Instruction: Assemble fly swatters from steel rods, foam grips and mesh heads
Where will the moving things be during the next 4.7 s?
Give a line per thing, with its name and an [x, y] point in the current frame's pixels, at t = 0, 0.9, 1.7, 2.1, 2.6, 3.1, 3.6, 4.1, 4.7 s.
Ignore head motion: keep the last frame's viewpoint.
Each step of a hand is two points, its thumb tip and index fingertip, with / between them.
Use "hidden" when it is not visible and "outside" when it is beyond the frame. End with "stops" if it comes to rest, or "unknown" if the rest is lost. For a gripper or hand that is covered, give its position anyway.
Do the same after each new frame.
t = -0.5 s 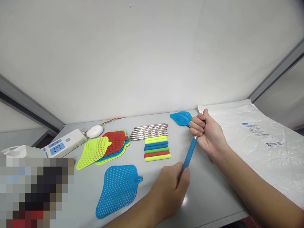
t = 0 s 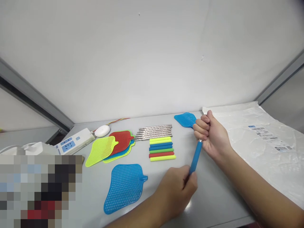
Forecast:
blue foam grip: [195, 158] [198, 142] [199, 144] [199, 142] [195, 153] [190, 158] [195, 163] hidden hidden
telescopic steel rod: [200, 140] hidden hidden hidden hidden [197, 132] [191, 118] [165, 170] [161, 178]
blue mesh swatter head: [124, 187] [124, 187] [124, 187] [124, 187] [124, 187] [124, 187] [124, 187] [134, 189] [137, 179]
left hand: [195, 172]/[189, 186] [191, 167]/[191, 168] [190, 165]/[190, 165] [191, 168]/[191, 167] [194, 168]/[189, 179] [192, 170]/[181, 185] [191, 172]/[182, 186] [131, 174]/[135, 172] [149, 194]/[141, 167]
right hand: [208, 110]/[208, 122] [216, 110]/[210, 126] [216, 114]/[208, 128] [222, 110]/[212, 124] [214, 110]/[211, 125] [197, 118]/[193, 125] [190, 132]/[183, 139] [172, 171]/[174, 170] [172, 176]/[171, 176]

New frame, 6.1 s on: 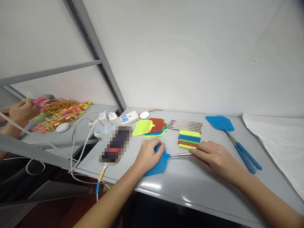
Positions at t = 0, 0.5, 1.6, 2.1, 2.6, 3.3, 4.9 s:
blue foam grip: hidden hidden hidden hidden [202, 143] [196, 142] hidden
telescopic steel rod: [181, 155] [190, 145] [192, 140] [198, 130] [186, 132] [183, 130] [190, 139]
blue mesh swatter head: [158, 160] [168, 146] [173, 132] [173, 113] [160, 111] [162, 109] [128, 96]
left hand: [164, 144]/[162, 150] [176, 128]/[170, 136] [179, 122]/[178, 124] [188, 141]/[190, 141] [166, 117]/[172, 121] [167, 115]/[173, 119] [143, 103]/[149, 108]
right hand: [195, 156]/[189, 153] [205, 147]/[199, 144] [202, 144]/[200, 144] [208, 138]/[204, 135] [198, 142]/[195, 140] [198, 138]/[195, 150] [245, 185]/[240, 175]

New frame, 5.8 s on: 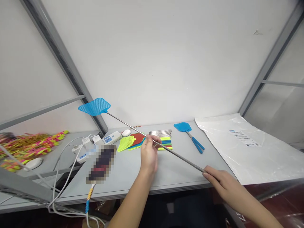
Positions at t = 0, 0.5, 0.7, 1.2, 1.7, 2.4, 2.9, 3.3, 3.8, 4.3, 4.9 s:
blue foam grip: hidden hidden [242, 188] hidden hidden hidden hidden hidden hidden [178, 139] [192, 135]
telescopic steel rod: [156, 143] [156, 140] [156, 137] [153, 126] [142, 120] [160, 143] [154, 151] [159, 151] [169, 149] [177, 140] [190, 134]
blue mesh swatter head: [95, 107] [96, 105] [95, 99] [101, 86] [106, 81] [85, 123] [89, 134] [95, 141] [149, 136] [165, 123] [181, 124]
left hand: [149, 134]/[156, 140] [153, 133]/[162, 137] [155, 132]/[162, 138] [159, 125]/[167, 126] [171, 124]/[176, 129] [136, 131]/[136, 141] [138, 135]/[141, 147] [105, 138]/[116, 137] [155, 137]/[168, 141] [158, 133]/[163, 132] [146, 145]/[148, 146]
right hand: [205, 173]/[210, 183] [205, 170]/[208, 176] [197, 163]/[198, 169] [202, 161]/[202, 166] [203, 150]/[203, 155] unknown

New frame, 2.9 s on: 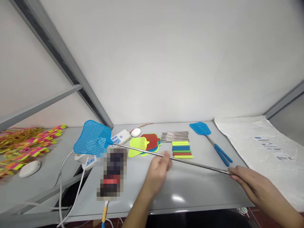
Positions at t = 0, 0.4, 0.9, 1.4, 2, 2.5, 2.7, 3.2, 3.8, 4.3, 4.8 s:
blue foam grip: hidden hidden hidden [216, 155] [221, 144] [221, 147] [219, 151] [227, 150] stops
telescopic steel rod: [171, 158] [184, 165] [200, 166] [202, 148] [210, 138] stops
blue mesh swatter head: [93, 139] [106, 155] [173, 146] [186, 126] [200, 126] stops
neon yellow mesh swatter head: [138, 146] [138, 146] [138, 146] [138, 146] [138, 146] [138, 146] [136, 145] [139, 147] [159, 163] [165, 169] [164, 172]
telescopic steel rod: hidden hidden hidden hidden hidden hidden hidden hidden [171, 133] [170, 126] [198, 140]
neon yellow foam grip: [183, 157] [183, 157] [183, 157] [183, 157] [183, 157] [183, 157] [183, 157] [183, 157] [183, 157] [183, 157] [190, 158]
left hand: [165, 152]/[168, 166] [120, 153]/[132, 150] [187, 155]/[204, 162] [185, 144]/[187, 140] [166, 154]/[166, 154] [162, 152]/[165, 152] [153, 147]/[153, 143] [145, 156]/[143, 143] [160, 179]/[167, 165] [171, 173]/[174, 168] [187, 160]/[186, 157]
right hand: [234, 177]/[228, 172] [237, 177]/[230, 172] [210, 173]/[207, 180] [215, 159]/[209, 159] [218, 142]/[219, 146] [217, 146]/[220, 148] [218, 145]/[221, 146] [188, 152]/[188, 150] [175, 131]/[175, 133] [175, 127]/[174, 127] [199, 143]/[198, 142]

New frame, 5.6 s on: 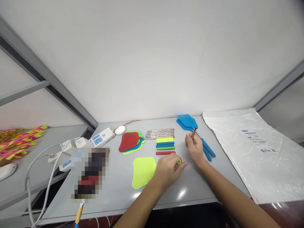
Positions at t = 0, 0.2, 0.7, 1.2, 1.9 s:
telescopic steel rod: [193, 134] [193, 134] [202, 131] [184, 129] [182, 151]
neon yellow foam grip: [179, 162] [179, 159] [178, 151] [178, 151] [182, 158]
left hand: [184, 164]/[179, 166] [183, 158]/[180, 162] [182, 151]/[179, 157] [180, 151]/[183, 151] [186, 159]/[186, 160]
right hand: [187, 136]/[189, 144] [186, 136]/[189, 144] [198, 129]/[196, 141] [178, 132]/[180, 143] [185, 134]/[183, 144]

